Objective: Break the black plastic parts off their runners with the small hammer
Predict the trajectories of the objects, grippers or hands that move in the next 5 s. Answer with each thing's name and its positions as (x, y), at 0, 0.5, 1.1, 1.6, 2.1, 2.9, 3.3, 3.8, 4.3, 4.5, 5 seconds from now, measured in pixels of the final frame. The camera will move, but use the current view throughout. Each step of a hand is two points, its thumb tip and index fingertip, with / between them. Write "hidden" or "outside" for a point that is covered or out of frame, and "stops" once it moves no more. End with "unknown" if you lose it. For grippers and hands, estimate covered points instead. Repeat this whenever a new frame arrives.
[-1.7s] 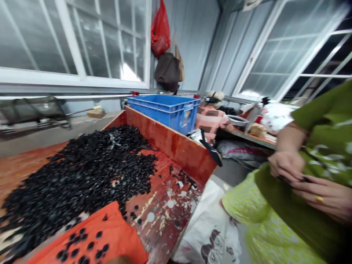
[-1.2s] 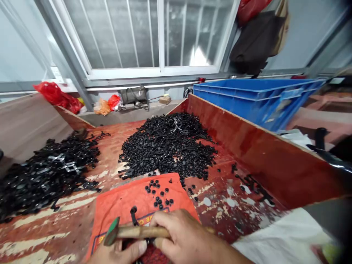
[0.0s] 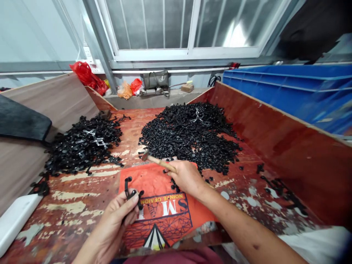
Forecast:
small hammer with wooden handle: (167, 166) (163, 171) (180, 172) (193, 202) (186, 187) (178, 181) (179, 181) (160, 186) (168, 193) (168, 204) (197, 186)
black plastic runner with parts: (133, 195) (130, 206) (143, 188) (154, 183) (155, 184) (153, 184) (149, 180) (154, 209) (155, 221) (166, 222) (167, 184)
left hand: (140, 195)/(138, 202) (139, 207)/(138, 206) (151, 187)/(147, 189) (161, 180)/(157, 184) (159, 182)/(156, 184) (157, 183)/(157, 183) (154, 183)/(152, 179) (163, 199)/(157, 190) (156, 205)/(147, 190) (174, 217)/(172, 219) (170, 184)/(166, 194)
right hand: (169, 173)/(167, 173) (164, 173)/(166, 171) (183, 182)/(179, 182) (204, 210)/(195, 211) (198, 199)/(185, 181) (190, 195)/(178, 178) (184, 195)/(179, 189) (166, 200)/(168, 196) (181, 208)/(182, 212) (182, 215)/(179, 219) (202, 198)/(199, 200)

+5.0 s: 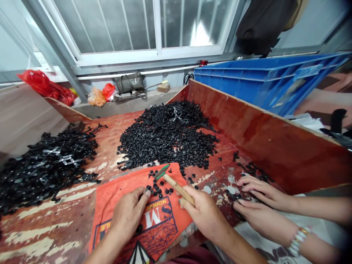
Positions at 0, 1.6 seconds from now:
small hammer with wooden handle: (178, 188) (175, 199)
right hand: (184, 200)/(181, 202) (184, 206)/(172, 188)

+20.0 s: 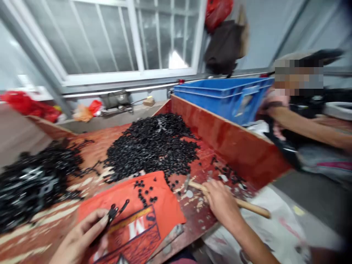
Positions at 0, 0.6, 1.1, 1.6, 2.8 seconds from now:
small hammer with wooden handle: (225, 198) (204, 204) stops
black plastic runner with parts: (112, 216) (123, 230) (121, 237) (128, 229) (99, 257)
left hand: (106, 222)/(107, 218) (119, 232)/(119, 225) (120, 233)/(113, 211) (122, 230)/(121, 210) (106, 228)/(102, 236)
right hand: (208, 190)/(203, 190) (130, 214)/(122, 205) (123, 234)/(124, 232) (129, 220)/(127, 217) (155, 198)/(154, 203)

